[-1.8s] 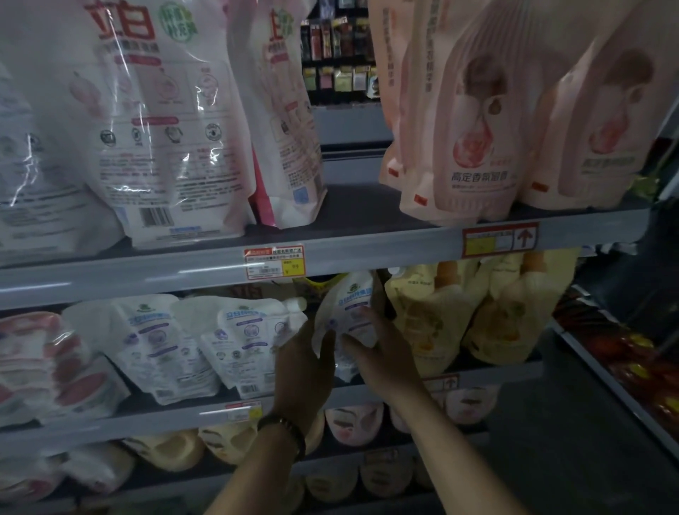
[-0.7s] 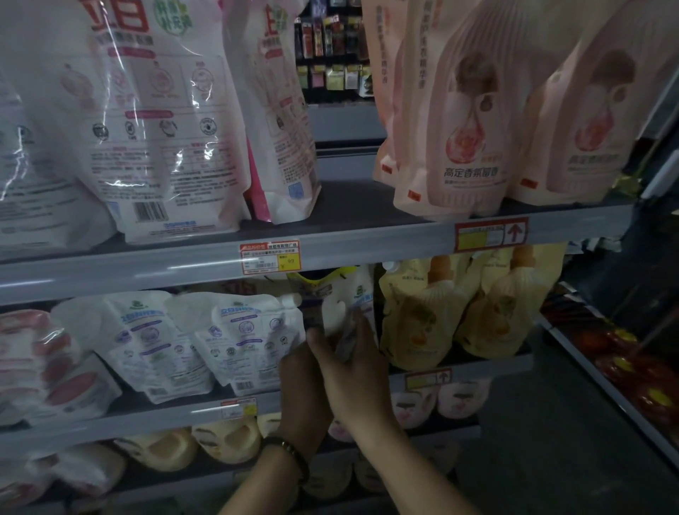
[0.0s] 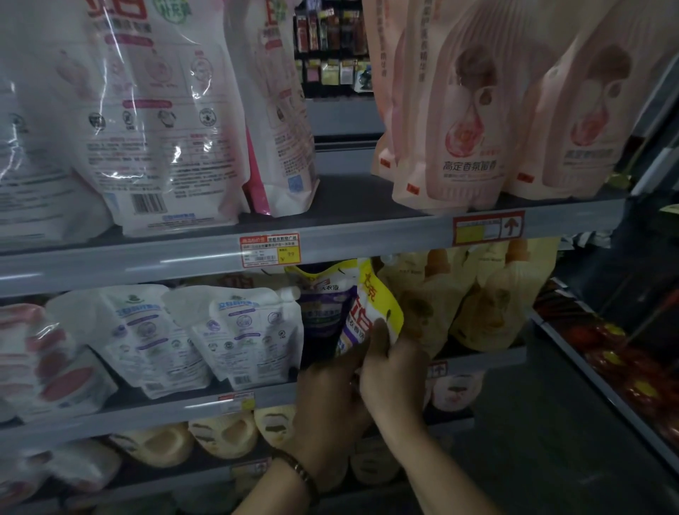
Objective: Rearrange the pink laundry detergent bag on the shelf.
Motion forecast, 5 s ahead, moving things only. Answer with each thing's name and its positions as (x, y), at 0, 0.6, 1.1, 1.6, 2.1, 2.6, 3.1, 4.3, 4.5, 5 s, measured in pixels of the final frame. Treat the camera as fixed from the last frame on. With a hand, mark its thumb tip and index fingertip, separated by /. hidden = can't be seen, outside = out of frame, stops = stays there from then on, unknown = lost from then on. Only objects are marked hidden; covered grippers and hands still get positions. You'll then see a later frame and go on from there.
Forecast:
purple and white detergent pouch with yellow top: (366, 319) (375, 350) (364, 336) (353, 323) (353, 324) (356, 320) (326, 313) stops
purple and white detergent pouch with yellow top: (240, 333) (240, 333) (240, 333) (240, 333) (240, 333) (240, 333) (240, 333) (181, 337) (186, 338) (168, 345)
left hand: (381, 368)/(385, 332) (331, 326)/(333, 313) (319, 321)/(321, 315) (307, 318)/(312, 327) (305, 322)/(312, 324) (311, 317)/(314, 311) (266, 334)/(267, 339) (198, 330)/(204, 326) (191, 328)/(203, 325) (176, 342)/(188, 347)
right hand: (380, 318)/(369, 350) (400, 316)/(390, 338) (399, 292)/(390, 318) (386, 283)/(387, 302) (383, 289)/(380, 288) (388, 288)/(393, 278) (340, 343)/(349, 340) (234, 361)/(266, 325) (237, 362)/(268, 320) (190, 364)/(249, 311)

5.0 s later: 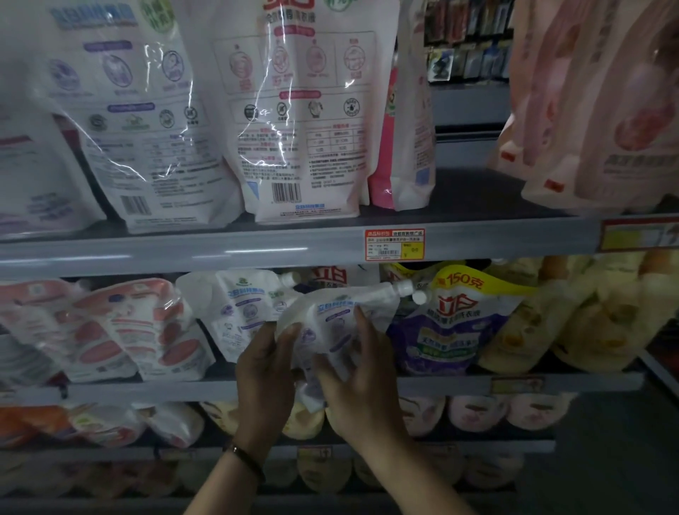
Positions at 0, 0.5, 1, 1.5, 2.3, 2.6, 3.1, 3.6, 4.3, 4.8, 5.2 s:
purple and white detergent pouch with yellow top: (331, 334) (293, 334) (283, 332) (293, 368) (315, 343) (312, 331) (313, 325) (313, 337) (303, 328) (260, 321) (260, 321)
left hand: (291, 327)/(298, 332) (298, 369)/(304, 374) (320, 385)/(324, 384) (300, 341)/(302, 344) (302, 326)/(298, 332) (295, 314)/(282, 330) (298, 315)/(289, 329) (298, 331)/(286, 346) (289, 326)/(295, 325) (232, 342)/(221, 333) (212, 332)/(202, 309)
right hand: (311, 351)/(356, 304) (258, 357)/(292, 334) (318, 333)/(309, 367) (360, 328)/(355, 323) (383, 297)/(377, 305) (381, 287)/(397, 293) (379, 284)/(389, 299) (381, 301)/(380, 318) (374, 320)/(399, 290) (313, 345)/(343, 319) (256, 350)/(271, 334)

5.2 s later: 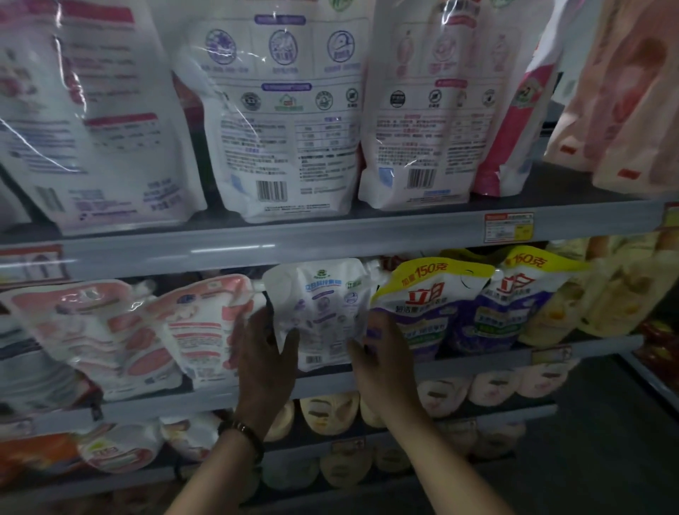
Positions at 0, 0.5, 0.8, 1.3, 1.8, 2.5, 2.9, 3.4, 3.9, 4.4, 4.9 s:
purple and white detergent pouch with yellow top: (321, 312) (321, 310) (325, 312) (317, 310) (323, 299) (337, 335) (335, 338) (326, 323) (321, 321) (328, 317) (329, 316)
left hand: (295, 327)/(279, 305) (286, 298)/(284, 310) (283, 302)/(293, 314) (276, 310)/(286, 312) (318, 340)/(337, 335) (301, 333)/(300, 317) (295, 313)/(302, 309) (281, 322)/(282, 304) (277, 318)/(278, 316) (287, 311)/(290, 309) (289, 321)/(283, 323)
right hand: (348, 341)/(358, 324) (320, 330)/(342, 292) (316, 332)/(337, 285) (293, 342)/(309, 286) (292, 322)/(299, 318) (353, 290)/(347, 300) (347, 289)/(346, 309) (355, 281)/(353, 286) (349, 283)/(356, 286) (361, 275)/(370, 280) (374, 280)/(394, 278)

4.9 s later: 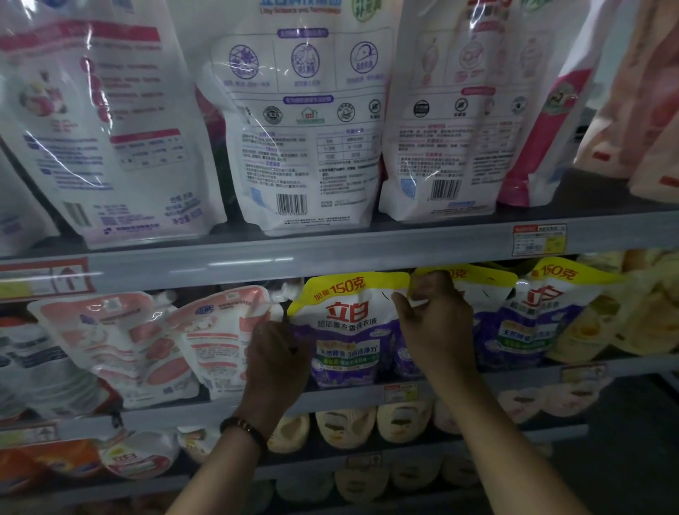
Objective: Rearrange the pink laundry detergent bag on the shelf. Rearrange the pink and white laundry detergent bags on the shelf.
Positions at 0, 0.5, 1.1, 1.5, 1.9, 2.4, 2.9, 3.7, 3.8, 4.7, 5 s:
purple and white detergent pouch with yellow top: (346, 328) (319, 307) stops
pink and white detergent bag: (554, 106) (554, 106) (554, 106) (554, 106) (554, 106) (569, 84) (598, 73) (637, 87) (636, 87) (661, 87) (666, 85)
left hand: (306, 333)/(300, 335) (356, 320)/(343, 319) (437, 283)/(437, 292) (495, 246)/(499, 247) (635, 162)/(607, 120) outside/(604, 80) outside outside/(623, 103) (647, 132)/(599, 109) (659, 148)/(617, 108) (608, 133)/(610, 118)
right hand: (394, 293)/(415, 291) (404, 304)/(409, 301) (465, 282)/(466, 285) (580, 214)/(578, 215) (647, 148)/(650, 132) (613, 125)/(600, 93) (606, 123)/(593, 105) outside/(671, 128) outside outside outside

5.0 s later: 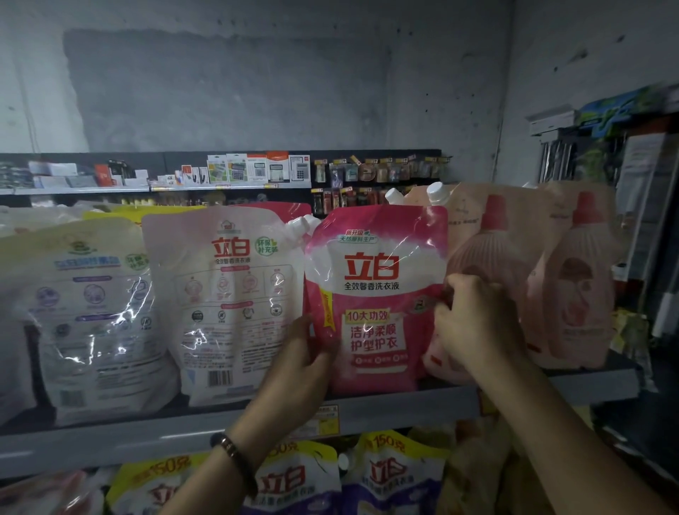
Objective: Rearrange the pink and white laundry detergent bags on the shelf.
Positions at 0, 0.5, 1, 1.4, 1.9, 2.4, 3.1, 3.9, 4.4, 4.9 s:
pink and white detergent bag: (376, 297) (373, 298) (362, 293) stops
pink and white detergent bag: (227, 302) (227, 302) (227, 302) (227, 302) (227, 302) (240, 300) (237, 298) (252, 274) (258, 297) (255, 289)
left hand: (335, 333)/(341, 320) (307, 337)/(325, 334) (297, 331)/(302, 323) (239, 332)/(221, 315) (215, 348)/(164, 311) (197, 325)/(200, 338) (152, 300)/(165, 324) (204, 351)/(209, 341) (245, 351)/(221, 313) (220, 343)/(212, 304)
right hand: (440, 300)/(438, 298) (438, 301)/(445, 294) (365, 309)/(370, 312) (275, 327)/(288, 309) (241, 344)/(255, 321) (239, 352)/(252, 325) (196, 350)/(219, 294) (138, 310)/(151, 306) (263, 261)/(253, 281) (276, 240)/(273, 263)

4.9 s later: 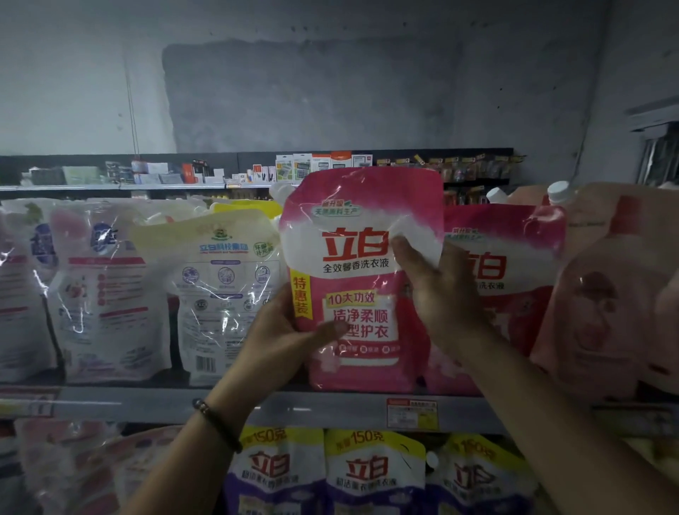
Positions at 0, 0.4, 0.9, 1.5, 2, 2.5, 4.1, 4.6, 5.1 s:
pink and white detergent bag: (361, 281) (359, 289) (355, 296) (358, 297) (357, 306) stops
pink detergent bag: (387, 206) (387, 206) (387, 206) (387, 206) (387, 206) (364, 204) hidden (377, 206) (374, 204)
left hand: (344, 328)/(329, 292) (344, 323)/(326, 288) (340, 327)/(334, 295) (331, 316)/(322, 299) unknown
right hand: (400, 236)/(389, 257) (391, 265)/(432, 294) (386, 264)/(421, 272) (399, 225)/(416, 233) (397, 168)/(406, 182) (383, 205)/(382, 207) unknown

